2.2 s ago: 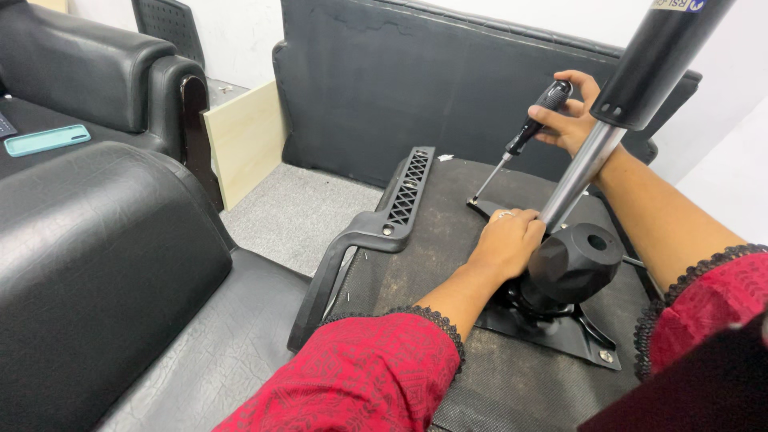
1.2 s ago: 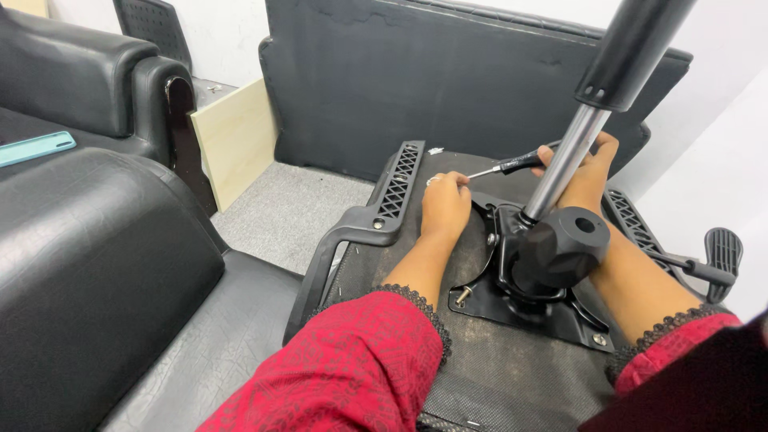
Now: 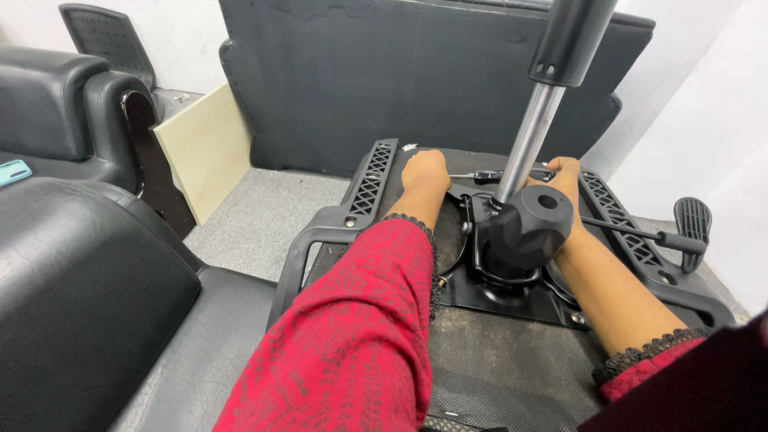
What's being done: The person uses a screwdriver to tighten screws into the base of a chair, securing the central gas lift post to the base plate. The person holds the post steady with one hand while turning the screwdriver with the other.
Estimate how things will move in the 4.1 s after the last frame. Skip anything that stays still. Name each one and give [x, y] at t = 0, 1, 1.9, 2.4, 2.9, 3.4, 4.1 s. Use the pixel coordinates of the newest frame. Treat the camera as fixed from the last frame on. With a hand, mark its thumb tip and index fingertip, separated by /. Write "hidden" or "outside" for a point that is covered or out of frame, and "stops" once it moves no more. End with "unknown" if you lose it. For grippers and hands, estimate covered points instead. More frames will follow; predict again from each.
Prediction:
black-handled screwdriver: [492, 176] [495, 174] [469, 123] [457, 115] [457, 112] [469, 121] [480, 123]
left hand: [440, 182]/[437, 170] [447, 196]/[448, 195] [451, 201]/[460, 199] stops
right hand: [516, 182]/[546, 165] [516, 175]/[554, 160] [472, 114]/[478, 67] [458, 116]/[465, 53] [459, 112]/[468, 52] [470, 121]/[487, 66] [482, 120]/[518, 65]

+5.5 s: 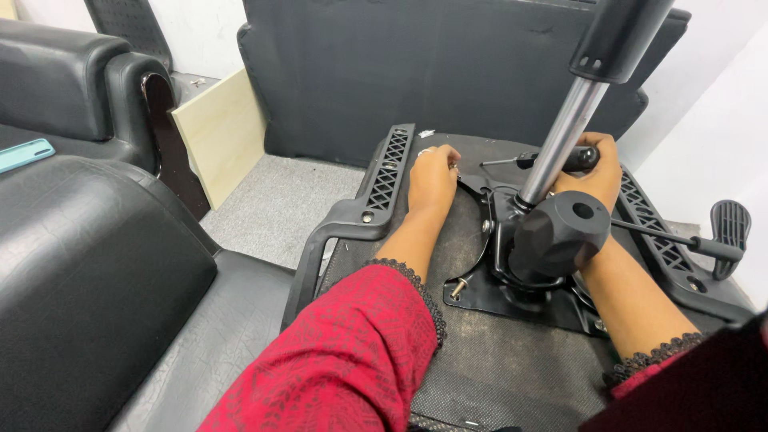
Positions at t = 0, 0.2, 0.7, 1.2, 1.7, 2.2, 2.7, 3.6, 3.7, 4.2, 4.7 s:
black-handled screwdriver: [532, 160] [531, 161] [531, 160] [530, 159] [532, 157] [526, 104] [518, 97] [512, 99] [512, 100] [511, 100] [494, 93]
left hand: [454, 169]/[456, 160] [458, 172]/[460, 166] [455, 170]/[462, 165] [457, 171]/[462, 164] [450, 176]/[457, 162] [445, 186]/[450, 146] stops
right hand: [538, 154]/[571, 137] [540, 155]/[569, 136] [543, 165]/[568, 144] [541, 161]/[571, 141] [548, 157]/[581, 140] [539, 85]/[580, 57] [522, 90]/[552, 33] [516, 91]/[544, 32] [515, 91]/[544, 31] [513, 93]/[542, 34] [503, 85]/[514, 27]

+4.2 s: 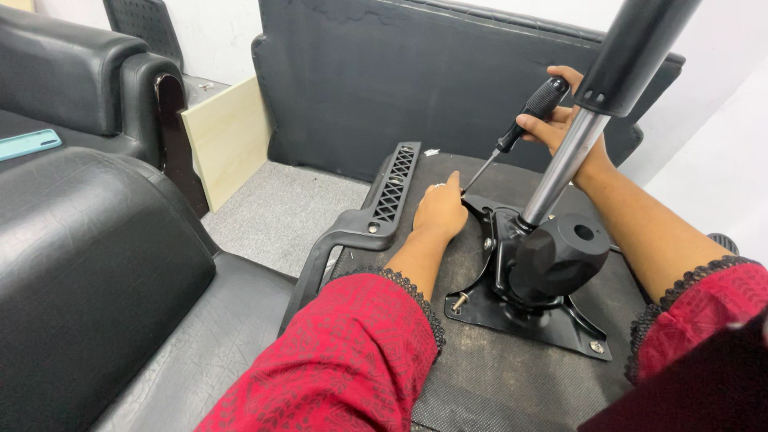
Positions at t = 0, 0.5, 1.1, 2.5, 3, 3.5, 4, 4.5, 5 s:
black-handled screwdriver: [520, 128] [503, 120] [506, 118] [497, 117] [495, 116] [498, 118] [497, 117] [505, 121] [503, 120]
left hand: [455, 204]/[456, 174] [453, 205]/[453, 172] [455, 207]/[455, 175] [453, 203]/[458, 192] stops
right hand: [522, 122]/[553, 70] [513, 113]/[527, 61] [516, 112]/[537, 58] [509, 93]/[519, 58] [519, 81]/[514, 57] [517, 87]/[519, 57] [521, 82]/[518, 55] [517, 90]/[532, 58] [506, 111]/[528, 61]

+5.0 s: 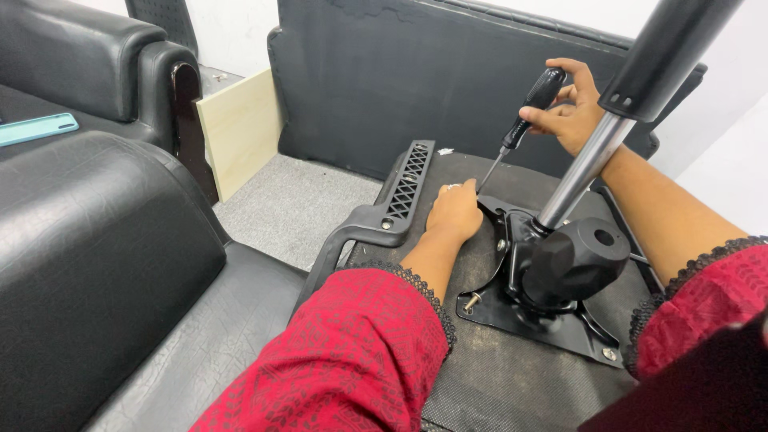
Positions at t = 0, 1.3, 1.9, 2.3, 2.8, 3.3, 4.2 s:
left hand: [469, 205]/[473, 192] [469, 207]/[474, 186] [470, 207]/[475, 187] [470, 206]/[479, 188] [471, 209]/[482, 197] [489, 180]/[482, 158] [525, 146]/[518, 124]
right hand: [529, 114]/[553, 64] [536, 116]/[569, 71] [542, 109]/[571, 69] [548, 120]/[570, 67] [572, 84]/[561, 70] [555, 89]/[570, 72] [543, 107]/[558, 82]

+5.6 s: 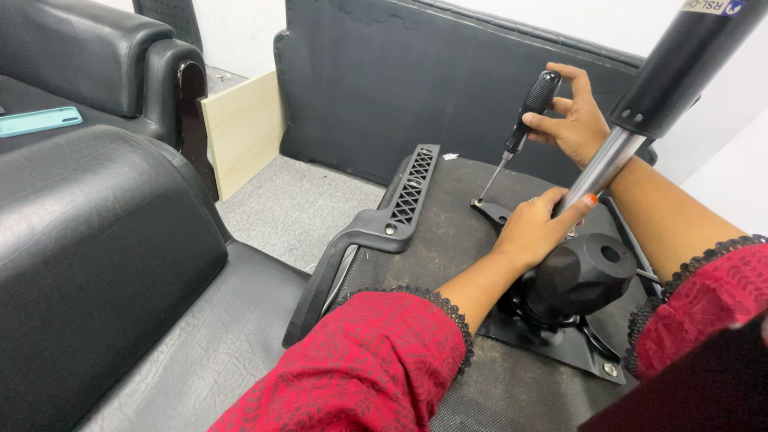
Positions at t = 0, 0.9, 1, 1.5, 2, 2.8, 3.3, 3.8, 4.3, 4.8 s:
black-handled screwdriver: [522, 128] [536, 136] [537, 137] [537, 138] [527, 131] [531, 135] [529, 131] [529, 132] stops
left hand: [591, 201]/[577, 208] [593, 199]/[580, 191] stops
right hand: [528, 119]/[551, 70] [532, 138]/[571, 77] [531, 139]/[569, 81] [526, 138]/[569, 82] [545, 117]/[558, 66] [564, 92]/[564, 77] [547, 117]/[555, 72] [569, 88]/[552, 76] [555, 97]/[580, 80] [545, 125]/[575, 79]

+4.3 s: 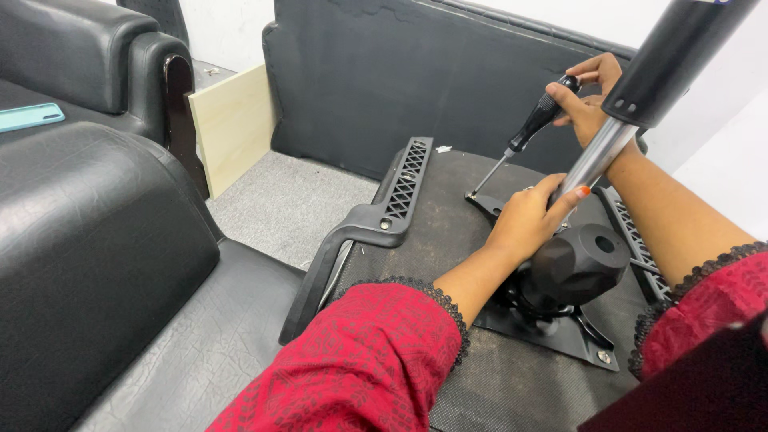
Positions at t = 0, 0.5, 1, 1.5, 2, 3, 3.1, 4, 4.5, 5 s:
black-handled screwdriver: [530, 127] [529, 125] [528, 126] [531, 126] [533, 126] [530, 125] [528, 125] [526, 126] [514, 118] [525, 125]
right hand: [550, 86]/[575, 68] [540, 115]/[570, 68] [557, 102]/[566, 67] [555, 99]/[572, 67] [543, 108]/[567, 71] [526, 130]/[565, 72] [524, 129]/[563, 73] [534, 85]/[552, 72] [533, 93]/[533, 59] [530, 97]/[560, 73]

